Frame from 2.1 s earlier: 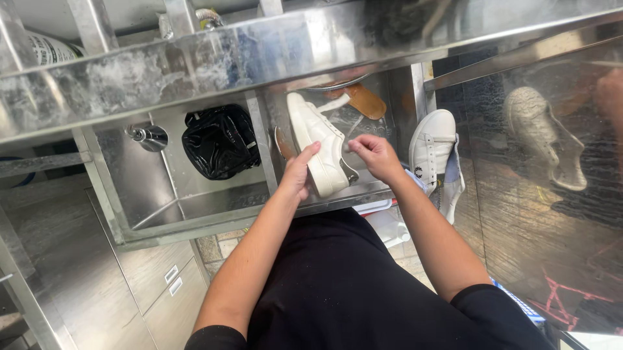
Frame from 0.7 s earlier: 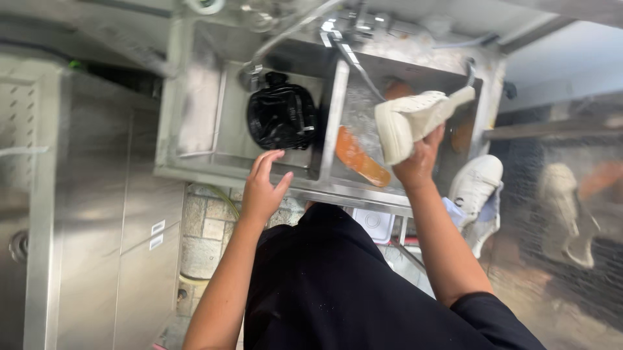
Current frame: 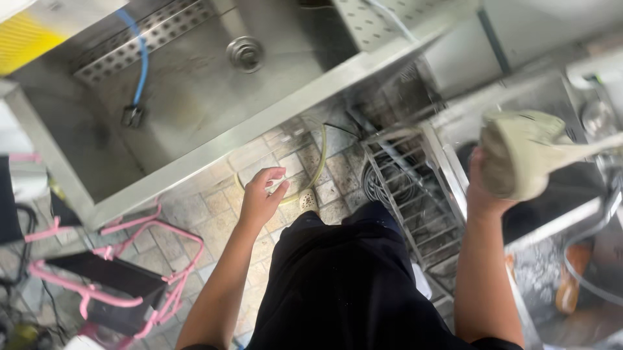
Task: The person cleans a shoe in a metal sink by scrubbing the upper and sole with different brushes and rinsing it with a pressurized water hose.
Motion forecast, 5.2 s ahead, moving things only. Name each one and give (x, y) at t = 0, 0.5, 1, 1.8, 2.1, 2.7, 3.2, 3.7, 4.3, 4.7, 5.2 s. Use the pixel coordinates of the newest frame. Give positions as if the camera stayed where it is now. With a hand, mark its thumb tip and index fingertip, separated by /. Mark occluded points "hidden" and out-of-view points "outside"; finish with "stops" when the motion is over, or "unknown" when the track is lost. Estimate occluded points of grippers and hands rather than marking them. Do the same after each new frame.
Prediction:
white sneaker with tan sole: (526, 154) (249, 12) (178, 28) (127, 44) (138, 45) (130, 51) (102, 42) (98, 42) (98, 40) (96, 49) (135, 72)
left hand: (289, 184)/(285, 172) (266, 69)/(234, 17) (144, 40)/(144, 36) (68, 27)/(100, 12) (95, 26)/(120, 19) (88, 24)/(114, 16) (73, 14)/(95, 7) (73, 13)/(96, 4) (71, 11)/(97, 3) (64, 16)/(92, 7) (104, 41)/(133, 34)
right hand: (475, 155)/(526, 146) (281, 51)/(258, 27) (222, 25)/outside (151, 38)/(166, 38) (134, 31)/(152, 32) (128, 76)/(141, 35) (57, 31)/(86, 6) (42, 8)/(69, 5) (46, 6)/(68, 7) (53, 37)/(77, 14) (118, 78)/(141, 59)

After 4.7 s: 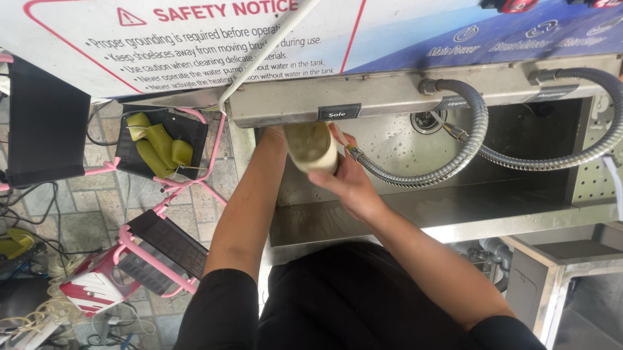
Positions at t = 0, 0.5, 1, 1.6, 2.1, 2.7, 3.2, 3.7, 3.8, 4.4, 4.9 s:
white sneaker with tan sole: (311, 148) (332, 173) (327, 131) (339, 170) (374, 184) (368, 138) (364, 137) (360, 134) stops
left hand: (269, 74)/(298, 66) (296, 109)/(324, 105) (285, 50)/(318, 42) (299, 108)/(327, 106) (317, 166)/(326, 141) (310, 134)/(303, 128) (300, 122)/(293, 107) (294, 118)/(286, 108) (295, 117)/(287, 108) (293, 117)/(286, 107) (293, 121)/(283, 99)
right hand: (313, 172)/(327, 128) (346, 215)/(353, 173) (325, 142)/(343, 107) (344, 233)/(361, 177) (402, 236)/(413, 189) (411, 156)/(417, 120) (397, 129)/(401, 108) (392, 122)/(396, 105) (392, 121)/(397, 101) (389, 122)/(394, 102) (392, 128)/(400, 101)

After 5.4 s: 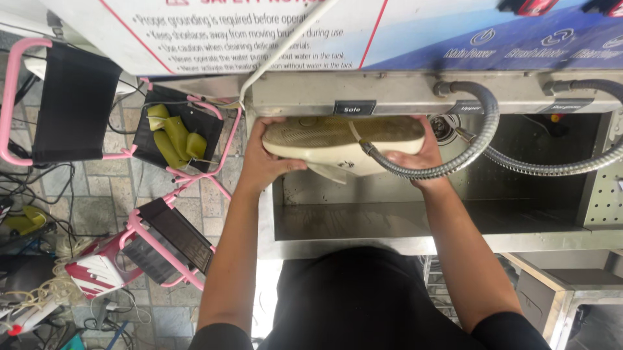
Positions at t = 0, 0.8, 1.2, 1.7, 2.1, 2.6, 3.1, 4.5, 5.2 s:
white sneaker with tan sole: (343, 144) (325, 131) (322, 130) (323, 131) (322, 130) (321, 130) (322, 129) (324, 130) (343, 183)
left hand: (303, 165)/(281, 119) (296, 129)/(263, 104) (292, 124)/(262, 101) (292, 124)/(263, 102) (292, 124)/(263, 102) (292, 130)/(262, 107) (294, 123)/(265, 104) (291, 126)/(263, 106) (282, 205)/(275, 149)
right hand: (389, 158)/(396, 115) (364, 123)/(369, 104) (361, 120)/(366, 103) (360, 119)/(367, 101) (362, 120)/(367, 107) (365, 124)/(373, 99) (364, 120)/(370, 103) (366, 125)/(375, 98) (392, 214)/(410, 146)

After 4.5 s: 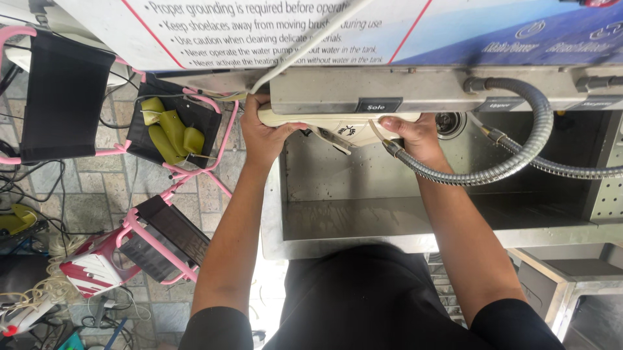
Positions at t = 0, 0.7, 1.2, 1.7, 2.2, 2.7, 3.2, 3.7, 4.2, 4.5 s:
white sneaker with tan sole: (341, 126) (368, 185) (389, 197) (334, 150) (305, 126) (294, 123) (305, 125) (306, 125) (317, 122) (342, 135)
left hand: (307, 123)/(276, 102) (306, 210)/(294, 149) (324, 218)/(315, 171) (276, 152)/(282, 134) (256, 119)/(262, 108) (257, 113)/(258, 103) (259, 116)/(263, 104) (263, 119)/(266, 107) (272, 116)/(275, 106) (290, 146)/(291, 128)
right hand: (386, 121)/(394, 91) (420, 216)/(438, 144) (436, 222)/(449, 154) (372, 168)/(386, 120) (352, 126)/(357, 113) (352, 112)/(350, 104) (357, 122)/(359, 111) (359, 121)/(357, 109) (366, 115)/(365, 103) (383, 147)/(383, 110)

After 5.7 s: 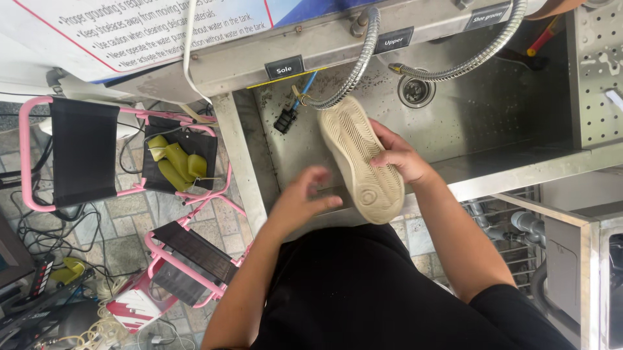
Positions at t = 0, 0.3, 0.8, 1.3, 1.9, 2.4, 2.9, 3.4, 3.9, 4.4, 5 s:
white sneaker with tan sole: (360, 159) (343, 174) (316, 134) (312, 115) stops
left hand: (339, 202)/(323, 166) (313, 185)/(301, 126) (282, 136)/(272, 105) (283, 117)/(274, 102) (275, 111)/(262, 94) (274, 107)/(266, 97) (273, 106)/(264, 96) stops
right hand: (376, 163)/(357, 119) (354, 166)/(335, 151) (371, 152)/(355, 111) (366, 111)/(348, 96) (367, 104)/(348, 90) (365, 99)/(346, 89) stops

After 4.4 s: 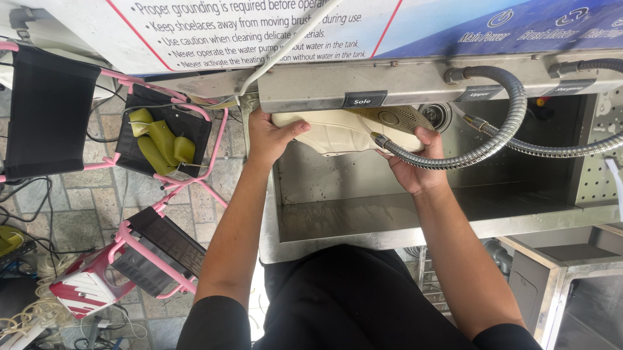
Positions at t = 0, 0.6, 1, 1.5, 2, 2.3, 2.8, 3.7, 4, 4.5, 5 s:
white sneaker with tan sole: (351, 129) (353, 130) (351, 137) (357, 190) (331, 168) (317, 132) (316, 119) (315, 120) (316, 121) (314, 123) (325, 158)
left hand: (308, 124)/(294, 107) (310, 122)/(295, 103) (310, 145)/(297, 110) (318, 233)/(286, 172) (298, 204)/(272, 154) (281, 146)/(267, 120) (280, 119)/(270, 103) (277, 119)/(264, 101) (278, 116)/(265, 101) (272, 122)/(259, 103) (283, 189)/(261, 135)
right hand: (420, 127)/(393, 112) (422, 126)/(394, 111) (420, 158)/(402, 121) (441, 195)/(421, 143) (407, 166)/(377, 131) (391, 118)/(358, 108) (391, 103)/(360, 96) (391, 99)/(367, 97) (391, 99)/(366, 97) (389, 105)/(361, 101) (409, 162)/(382, 128)

